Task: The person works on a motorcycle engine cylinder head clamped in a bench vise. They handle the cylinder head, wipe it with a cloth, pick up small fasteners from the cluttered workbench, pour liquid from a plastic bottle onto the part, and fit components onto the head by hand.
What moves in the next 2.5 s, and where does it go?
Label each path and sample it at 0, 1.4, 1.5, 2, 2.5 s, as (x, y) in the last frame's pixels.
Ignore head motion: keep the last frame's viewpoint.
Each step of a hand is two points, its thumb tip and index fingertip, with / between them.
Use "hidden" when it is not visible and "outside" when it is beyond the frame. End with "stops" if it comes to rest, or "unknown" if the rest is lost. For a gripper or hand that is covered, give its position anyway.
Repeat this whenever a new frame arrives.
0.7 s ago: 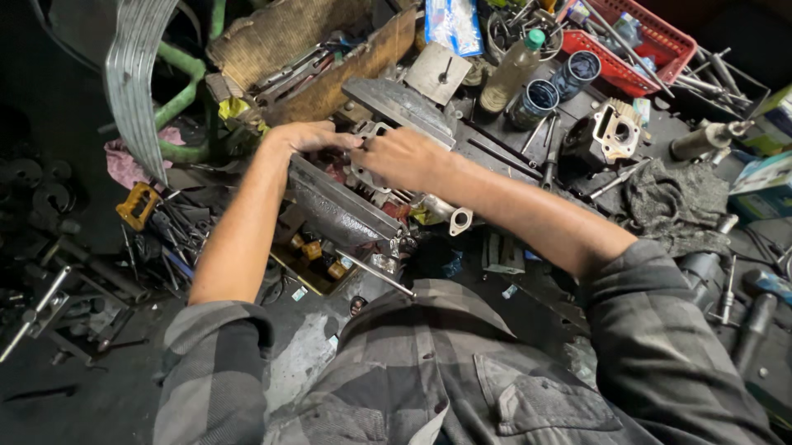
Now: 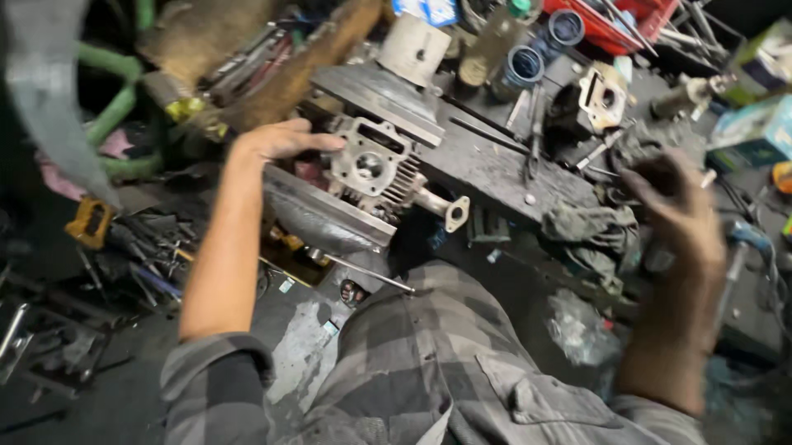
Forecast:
left hand: (340, 148)/(314, 129) (288, 270)/(280, 253) (286, 273)/(276, 258) (290, 271)/(285, 261) (394, 289)/(388, 278)
right hand: (627, 179)/(636, 170) (378, 310)/(372, 293) (380, 311)/(370, 290) (386, 315)/(371, 291) (423, 280)/(426, 266)

